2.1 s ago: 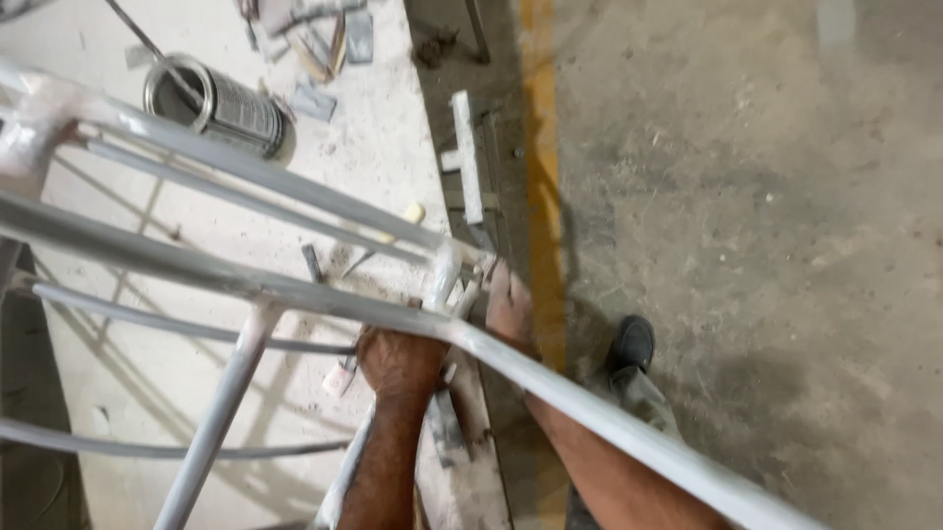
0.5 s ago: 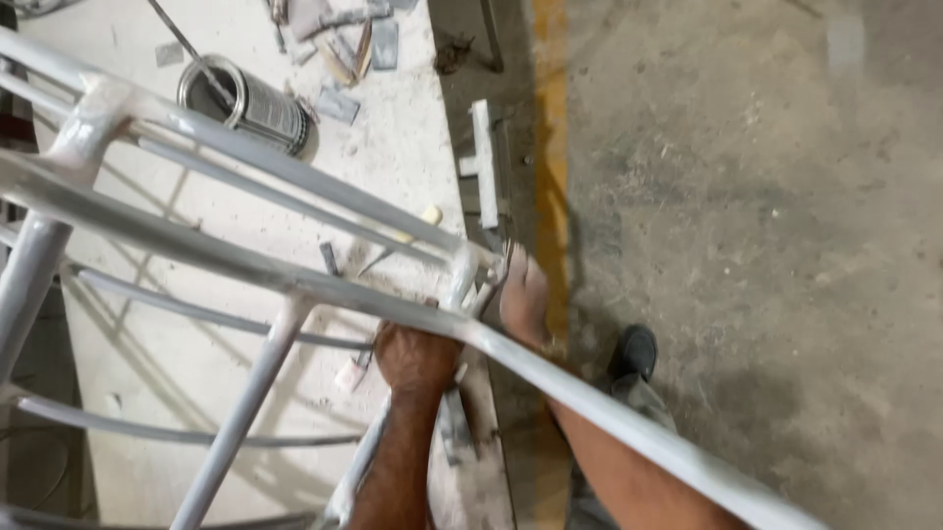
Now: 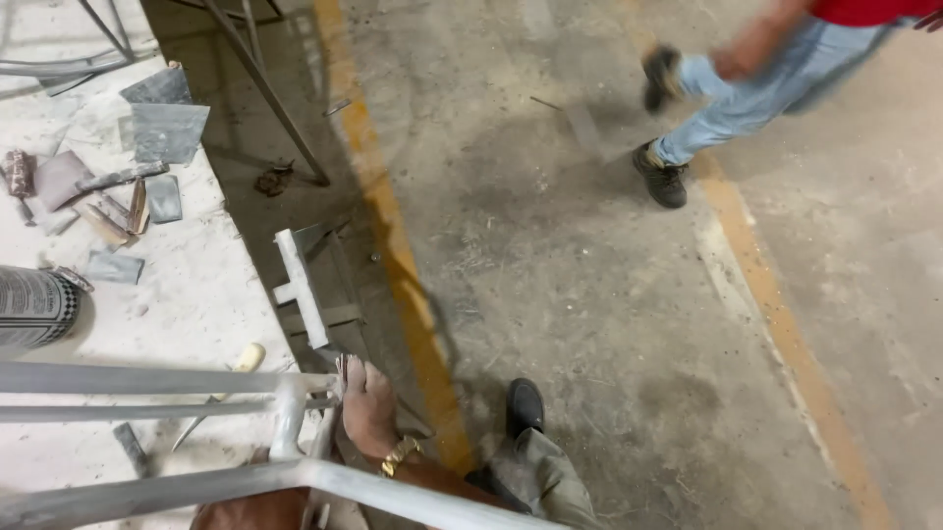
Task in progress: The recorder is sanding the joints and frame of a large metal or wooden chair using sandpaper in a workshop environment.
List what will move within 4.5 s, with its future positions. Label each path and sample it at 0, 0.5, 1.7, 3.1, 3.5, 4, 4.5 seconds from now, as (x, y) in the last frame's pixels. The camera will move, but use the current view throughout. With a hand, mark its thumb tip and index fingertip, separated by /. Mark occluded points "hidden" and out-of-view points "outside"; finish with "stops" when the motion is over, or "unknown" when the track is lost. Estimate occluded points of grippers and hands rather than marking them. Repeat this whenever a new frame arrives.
small folded worn sandpaper: (342, 371) (419, 320) (422, 332) (548, 408) (716, 326) (750, 235) (686, 120)
left hand: (374, 379)/(358, 380) (373, 383)/(359, 394) (383, 382)/(357, 378) (389, 369)/(366, 373) (378, 351)/(358, 339) (545, 468)/(490, 467) (543, 296)/(482, 315)
right hand: (358, 361)/(352, 377) (432, 314)/(426, 323) (433, 321)/(427, 324) (553, 407)/(542, 405) (717, 329)/(708, 331) (758, 234)/(750, 242) (693, 118)/(688, 125)

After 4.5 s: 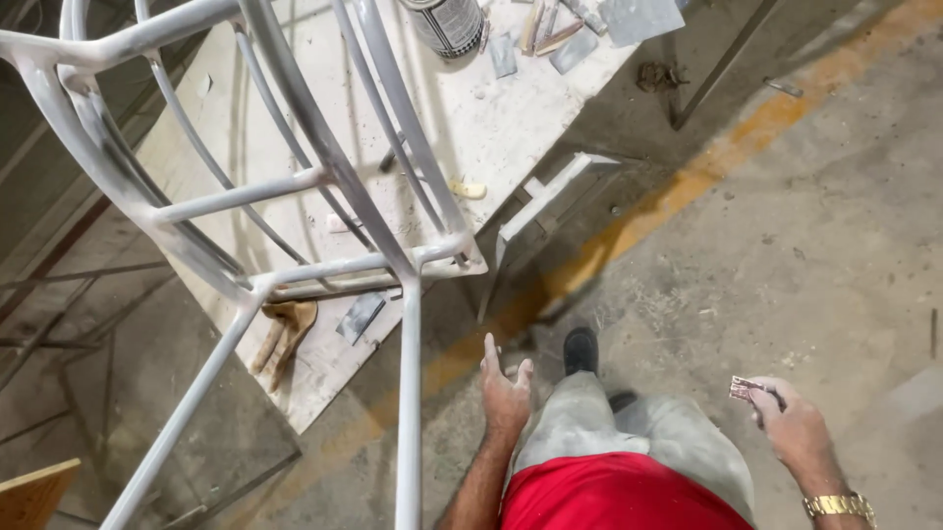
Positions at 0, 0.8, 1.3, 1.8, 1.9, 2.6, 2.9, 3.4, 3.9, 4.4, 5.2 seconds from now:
small folded worn sandpaper: (744, 389) (731, 340) (613, 252) hidden hidden hidden (511, 144) stops
folded brown and tan sandpaper strip: (558, 38) (558, 38) (558, 38) (558, 38) (538, 105) (545, 104) (599, 89) (628, 83) (531, 100) (492, 105) hidden
rolled reddish sandpaper strip: (532, 26) (532, 26) (532, 26) (532, 26) (532, 26) (532, 26) (532, 26) (532, 26) (532, 26) (473, 104) (509, 166)
left hand: (528, 366)/(487, 334) (736, 360)/(707, 331) (597, 236)/(607, 244) (516, 104)/(507, 91) (516, 105)/(512, 82) (530, 93)/(552, 104) (584, 71)/(596, 89) (621, 71)/(616, 69) (517, 103)/(511, 103) (482, 114)/(482, 112) (513, 181)/(507, 178)
right hand: (755, 391)/(751, 387) (747, 328)/(735, 335) (730, 282)/(727, 295) (677, 224)/(684, 240) (661, 218)/(669, 234) (612, 77)/(599, 82) (620, 47)/(612, 54) (646, 57)/(640, 70) (648, 89)/(644, 96) (614, 120)/(613, 127) (521, 138)/(514, 125)

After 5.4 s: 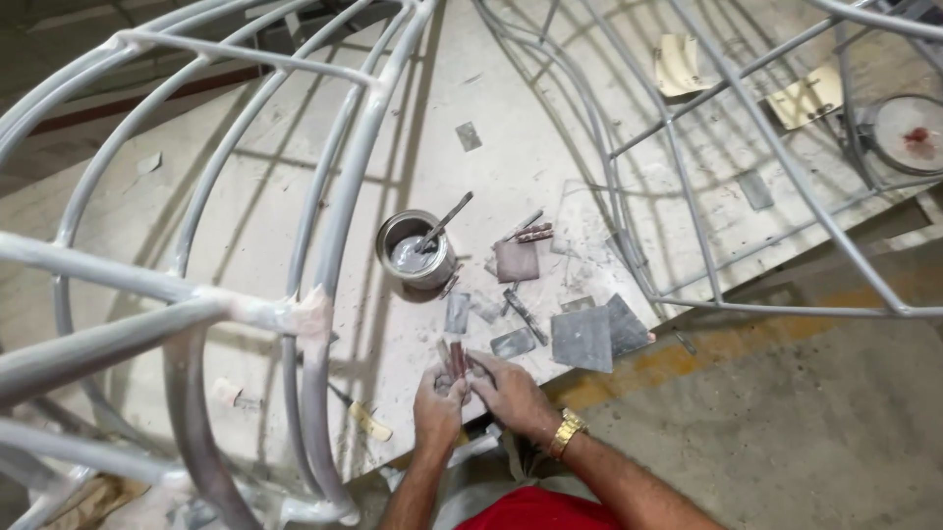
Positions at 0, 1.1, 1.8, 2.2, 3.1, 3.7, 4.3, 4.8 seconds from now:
folded brown and tan sandpaper strip: hidden (467, 337) (496, 375) stops
rectangular P80 sandpaper sheet: (804, 97) (804, 97) (804, 97) (804, 97) (677, 448) outside outside outside
left hand: (462, 380)/(454, 369) (479, 365)/(465, 353) (526, 404)/(519, 398) (574, 441)/(565, 437) (619, 468)/(569, 422) (628, 517)/(620, 518) outside outside
right hand: (473, 379)/(472, 350) (679, 479)/(679, 477) (782, 232)/(781, 228) (737, 159)/(734, 153) (705, 395)/(686, 378) (707, 495)/(690, 464) outside outside

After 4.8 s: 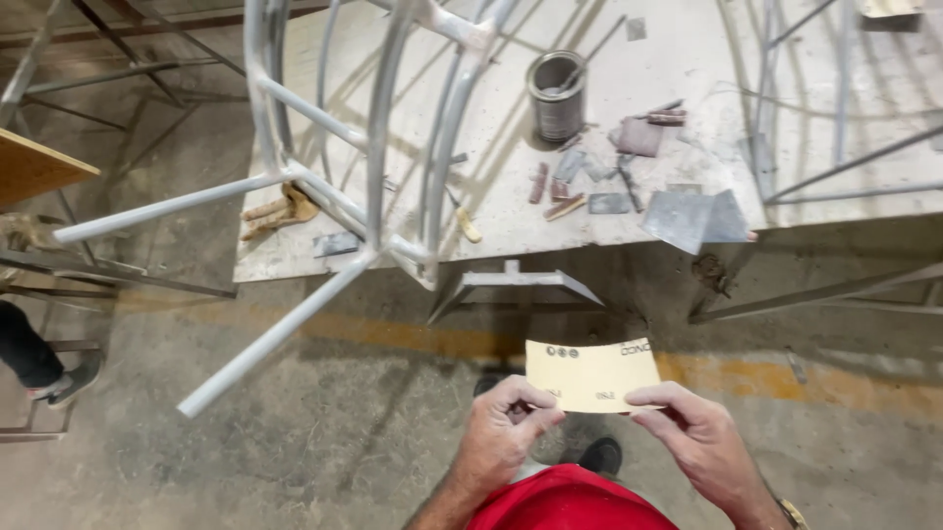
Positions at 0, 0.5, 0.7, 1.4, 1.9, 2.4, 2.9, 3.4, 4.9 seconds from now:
rectangular P80 sandpaper sheet: (592, 375) (440, 300) (429, 290) (487, 271) (515, 286) (520, 291) (523, 295) (497, 298) (604, 174)
square maroon sandpaper with cream back: (638, 137) (638, 137) (638, 137) (638, 137) (638, 137) (638, 137) (638, 137) (638, 137) (631, 119)
left hand: (553, 414)/(549, 406) (468, 353)/(475, 344) (460, 351)/(464, 339) (485, 325)/(487, 321) (501, 332)/(503, 329) (501, 330)/(503, 330) (503, 330)/(505, 330) (477, 331)/(478, 332) (496, 308)/(491, 307)
right hand: (642, 419)/(632, 403) (539, 358)/(534, 343) (533, 347)/(528, 337) (556, 332)/(555, 333) (560, 341)/(559, 337) (561, 333)/(557, 340) (557, 337)/(555, 339) (549, 327)/(544, 330) (635, 138)/(640, 107)

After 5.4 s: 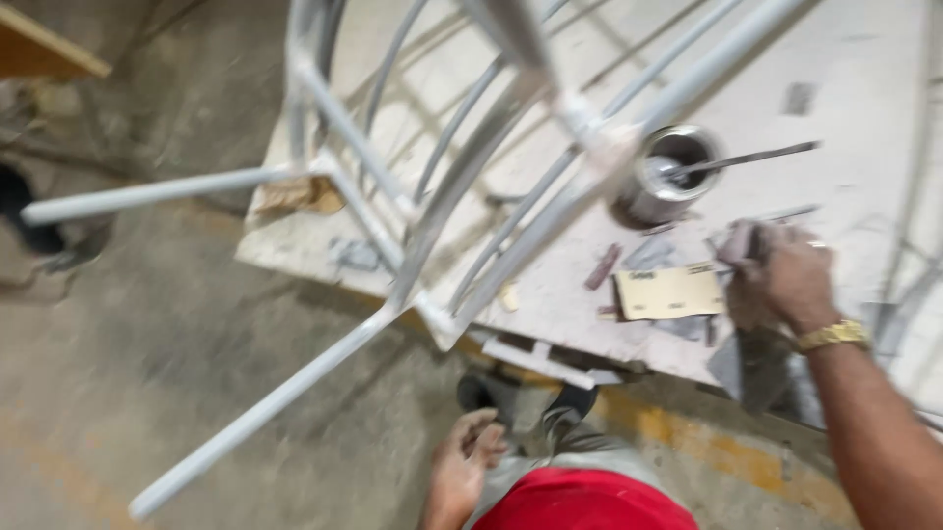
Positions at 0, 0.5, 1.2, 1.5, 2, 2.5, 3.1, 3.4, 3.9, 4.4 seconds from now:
square maroon sandpaper with cream back: (738, 241) (789, 232) (429, 442) (421, 463) outside outside outside outside outside outside
left hand: (496, 428)/(495, 414) (493, 435)/(490, 424) (451, 450)/(462, 441) (424, 461)/(434, 452) outside outside outside outside outside outside
right hand: (741, 264)/(762, 229) (793, 236)/(800, 226) (450, 470)/(449, 451) (471, 487)/(473, 464) outside/(543, 528) outside outside outside outside outside

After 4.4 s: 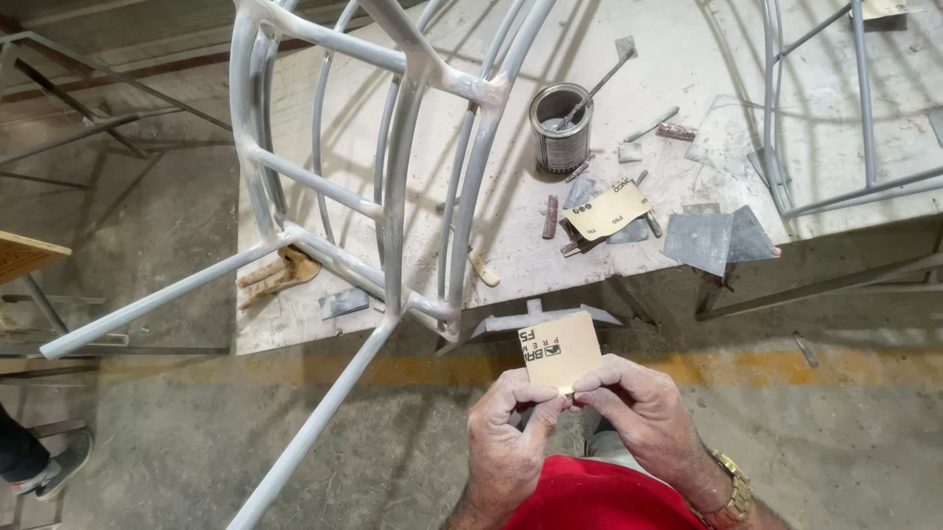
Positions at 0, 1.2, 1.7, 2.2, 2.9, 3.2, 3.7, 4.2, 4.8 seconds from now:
left hand: (563, 401)/(560, 394) (553, 395)/(552, 391) (553, 395)/(555, 390) (545, 394)/(545, 388) (549, 395)/(552, 389) (546, 390)/(541, 364) (561, 394)/(558, 386) (556, 388)/(550, 391) (546, 391)/(545, 390)
right hand: (586, 395)/(576, 393) (589, 387)/(586, 348) (586, 384)/(584, 382) (586, 376)/(583, 329) (582, 379)/(568, 387) (582, 374)/(568, 385) (577, 375)/(558, 376) (572, 375)/(560, 386) (576, 376)/(560, 371)

